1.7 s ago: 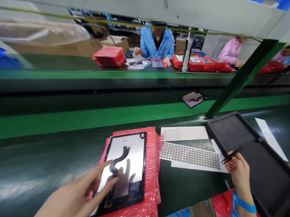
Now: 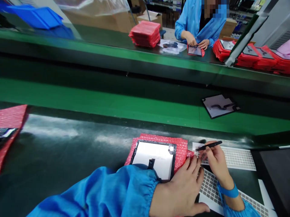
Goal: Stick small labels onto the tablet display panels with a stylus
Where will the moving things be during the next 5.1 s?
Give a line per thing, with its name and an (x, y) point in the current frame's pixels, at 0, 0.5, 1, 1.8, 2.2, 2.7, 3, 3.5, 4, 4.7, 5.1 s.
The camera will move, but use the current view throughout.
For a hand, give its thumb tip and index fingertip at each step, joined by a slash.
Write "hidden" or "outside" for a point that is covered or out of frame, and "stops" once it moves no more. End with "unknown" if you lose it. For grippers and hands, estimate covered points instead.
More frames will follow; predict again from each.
black tweezers (stylus-like tool): (209, 146) (209, 146) (211, 144) (193, 170) (191, 169) (192, 170) (169, 163) (156, 158) (154, 158) (155, 156) (194, 175)
left hand: (212, 211)/(202, 168) (212, 210)/(202, 169) (214, 211)/(204, 169) (166, 215)/(171, 182) (166, 215)/(172, 181) outside/(169, 186) (154, 210)/(163, 181) (159, 205)/(164, 190) (173, 193)/(173, 178) (155, 199)/(163, 188) outside/(161, 179)
right hand: (205, 145)/(205, 144) (205, 146)/(205, 145) (209, 144)/(210, 143) (189, 169)/(189, 167) (187, 168)/(187, 167) (188, 168)/(188, 168) (160, 162)/(165, 163) (146, 158)/(153, 164) (144, 156)/(152, 160) (147, 154)/(153, 157) (193, 173)/(192, 171)

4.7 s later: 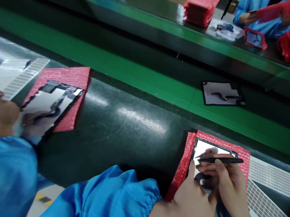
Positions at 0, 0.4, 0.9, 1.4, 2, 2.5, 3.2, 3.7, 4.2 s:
black tweezers (stylus-like tool): (221, 160) (288, 206) outside outside outside outside outside outside outside
left hand: (206, 199)/(210, 189) outside/(214, 182) outside outside outside outside outside outside outside
right hand: (215, 157)/(211, 159) (288, 204)/(278, 198) outside outside outside outside outside outside outside

